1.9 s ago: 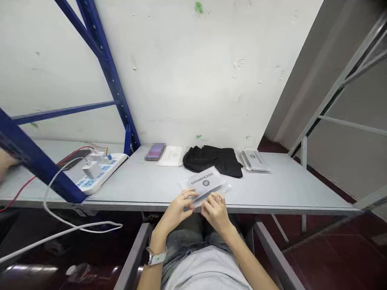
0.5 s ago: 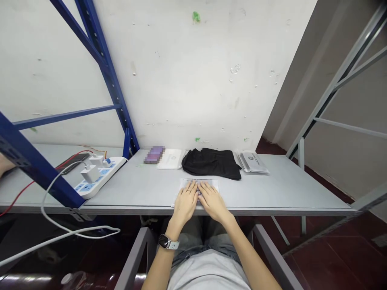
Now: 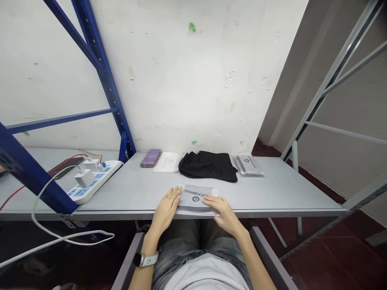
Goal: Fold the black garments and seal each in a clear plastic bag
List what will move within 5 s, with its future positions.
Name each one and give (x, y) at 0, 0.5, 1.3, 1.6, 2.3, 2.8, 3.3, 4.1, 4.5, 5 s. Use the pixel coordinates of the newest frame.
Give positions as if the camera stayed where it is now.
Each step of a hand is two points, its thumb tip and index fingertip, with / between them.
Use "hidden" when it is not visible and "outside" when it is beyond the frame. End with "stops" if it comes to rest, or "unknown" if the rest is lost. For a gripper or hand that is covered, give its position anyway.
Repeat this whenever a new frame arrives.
frosted logo bag with black garment inside: (197, 200) (261, 158) (251, 160) stops
black garment: (208, 167) (208, 167) (208, 167) (207, 165) (209, 163) (209, 163) (204, 191) (200, 189) (193, 189) (195, 190)
left hand: (179, 197)/(181, 187) (172, 199)/(174, 193) (171, 199)/(173, 193) (183, 179)/(189, 174) (188, 171)/(191, 168) (186, 164)/(191, 163) (170, 202)/(173, 203) (168, 179)/(166, 187) (158, 187)/(155, 193) (155, 188)/(151, 186)
right hand: (215, 212)/(201, 201) (271, 166)/(273, 161) (245, 171)/(247, 166) (229, 179)/(227, 174) (231, 168)/(228, 168) (235, 161)/(230, 161) (240, 206)/(231, 197) (232, 175)/(231, 178) (221, 178)/(219, 170) (187, 206)/(183, 193)

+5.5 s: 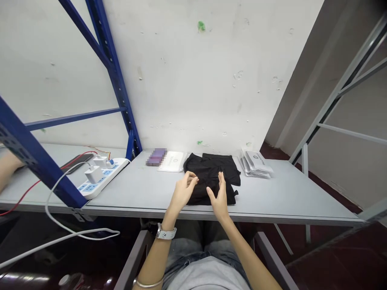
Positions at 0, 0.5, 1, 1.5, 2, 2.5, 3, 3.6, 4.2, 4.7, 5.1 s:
black garment: (209, 193) (210, 192) (200, 189) (203, 193) (202, 191) (200, 191) (198, 191) (210, 195) (214, 195) (219, 196) (223, 196)
frosted plastic logo bag: (172, 161) (172, 161) (172, 161) (172, 161) (172, 161) (172, 161) (172, 158) (168, 168) (165, 177) (190, 181) (190, 183)
left hand: (197, 178)/(197, 179) (190, 188)/(185, 179) (191, 178)/(192, 163) (203, 183)/(206, 178) (210, 204)/(209, 184) (207, 204)/(211, 191) (181, 169)/(182, 166) (173, 186)/(176, 187) (178, 183)/(181, 183) (203, 194)/(204, 193) (204, 195)/(205, 194)
right hand: (209, 187)/(222, 172) (201, 200)/(202, 185) (232, 187)/(234, 178) (231, 187)/(233, 178) (214, 200)/(210, 191) (213, 201)/(210, 194) (202, 192)/(198, 182) (205, 211)/(203, 195) (204, 210)/(205, 190) (211, 209)/(213, 188) (216, 207)/(216, 189)

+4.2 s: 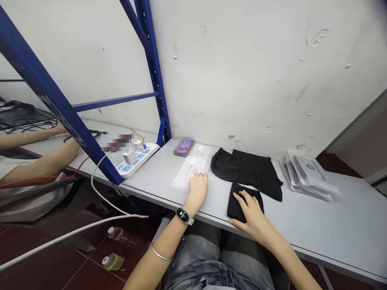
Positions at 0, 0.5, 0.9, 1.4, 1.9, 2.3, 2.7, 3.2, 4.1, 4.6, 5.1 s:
black garment: (245, 205) (252, 207) (257, 209) (255, 207) (256, 207) (255, 205) (254, 205) (256, 205) (254, 203) (254, 208) (253, 215)
frosted plastic logo bag: (191, 172) (219, 184) (219, 185) (219, 185) (219, 184) (220, 184) (219, 184) (221, 183) (222, 186) stops
left hand: (203, 179)/(206, 179) (231, 199)/(232, 198) (232, 201)/(233, 199) (233, 202)/(233, 200) (235, 204)/(234, 200) (235, 204)/(234, 199) (235, 203)/(234, 199) (234, 200)/(235, 199) (237, 206)/(237, 201) (234, 206)/(238, 202) unknown
right hand: (231, 218)/(233, 194) (239, 220)/(244, 195) (245, 219)/(247, 197) (243, 220)/(247, 197) (243, 219)/(246, 196) (240, 217)/(244, 195) (238, 216)/(243, 195) (238, 215)/(243, 194) (244, 208)/(245, 191) (247, 221)/(239, 199) (251, 231)/(238, 206)

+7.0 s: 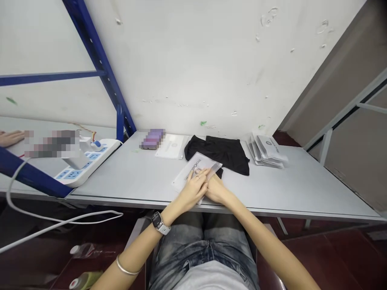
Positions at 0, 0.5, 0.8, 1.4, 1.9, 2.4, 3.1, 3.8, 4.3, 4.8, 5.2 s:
black garment: (212, 176) (203, 176) (203, 176) (199, 174) (202, 177) (210, 185) hidden hidden hidden hidden hidden
frosted plastic logo bag: (197, 174) (197, 174) (198, 175) (195, 174) (198, 177) (210, 185) (207, 186) (211, 196) (288, 148) (278, 147) (280, 145)
left hand: (206, 183)/(212, 181) (207, 185)/(217, 176) (202, 199)/(200, 194) (189, 203)/(193, 205) (191, 205)/(194, 207) (176, 198)/(184, 199) (211, 186)/(207, 173) (193, 181)/(195, 171) (191, 179)/(195, 170) (188, 172)/(196, 165) (191, 179)/(196, 173)
right hand: (200, 184)/(194, 173) (198, 187)/(193, 176) (204, 193)/(199, 179) (195, 202)/(194, 204) (207, 194)/(207, 196) (241, 198)/(238, 198) (211, 188)/(207, 174) (224, 223)/(216, 196) (294, 164)/(292, 150) (262, 154)/(262, 144) (241, 192)/(237, 179)

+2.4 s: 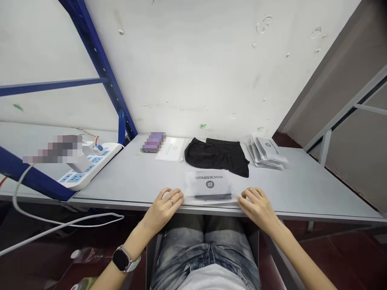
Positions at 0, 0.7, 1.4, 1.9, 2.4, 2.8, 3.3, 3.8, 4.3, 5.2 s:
black garment: (217, 155) (217, 155) (217, 155) (217, 155) (217, 155) (218, 162) (215, 195) (211, 173) (210, 178) (215, 177)
frosted plastic logo bag: (209, 188) (207, 188) (211, 198) (285, 151) (276, 149) stops
left hand: (176, 201)/(185, 202) (211, 189)/(208, 175) (193, 183)/(196, 174) (192, 182)/(195, 172) (188, 175)/(196, 167) (192, 181)/(197, 175) (171, 210)/(174, 213) (177, 157)/(176, 156) (169, 175)/(166, 177) (196, 165)/(196, 160)
right hand: (241, 200)/(239, 200) (212, 191)/(207, 177) (225, 225)/(216, 198) (293, 166)/(290, 151) (262, 156)/(262, 146) (241, 195)/(237, 181) (266, 227)/(258, 224) (249, 156)/(246, 151) (199, 191)/(196, 175) (216, 184)/(219, 165)

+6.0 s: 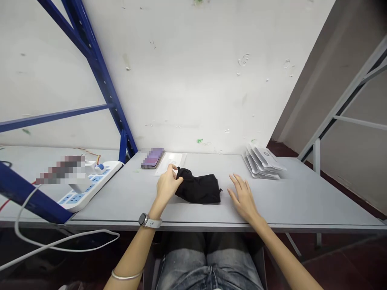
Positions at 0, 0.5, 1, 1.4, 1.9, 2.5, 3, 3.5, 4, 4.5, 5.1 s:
black garment: (198, 188) (203, 187) (207, 192) (209, 193) (217, 193) (209, 187) (203, 197) (200, 190) (201, 185) (196, 188) (195, 195)
frosted plastic logo bag: (170, 162) (170, 162) (170, 162) (172, 164) (178, 182) (179, 186) (179, 186) (177, 185) (179, 185) (181, 182) (189, 181)
left hand: (179, 178)/(179, 170) (214, 180)/(215, 175) (213, 190)/(210, 179) (185, 175)/(183, 170) (184, 193)/(184, 197) (191, 196)/(192, 200) (189, 191)/(193, 194) (188, 190)/(194, 190) (190, 190)/(192, 196) (190, 190)/(196, 181) (194, 193)/(201, 188)
right hand: (229, 190)/(228, 176) (232, 189)/(232, 177) (221, 192)/(221, 177) (203, 212)/(200, 194) (215, 207)/(209, 188) (205, 197)/(200, 184) (203, 213)/(191, 198) (194, 204)/(182, 196) (194, 201)/(194, 180) (190, 194)/(184, 183) (197, 199)/(190, 192)

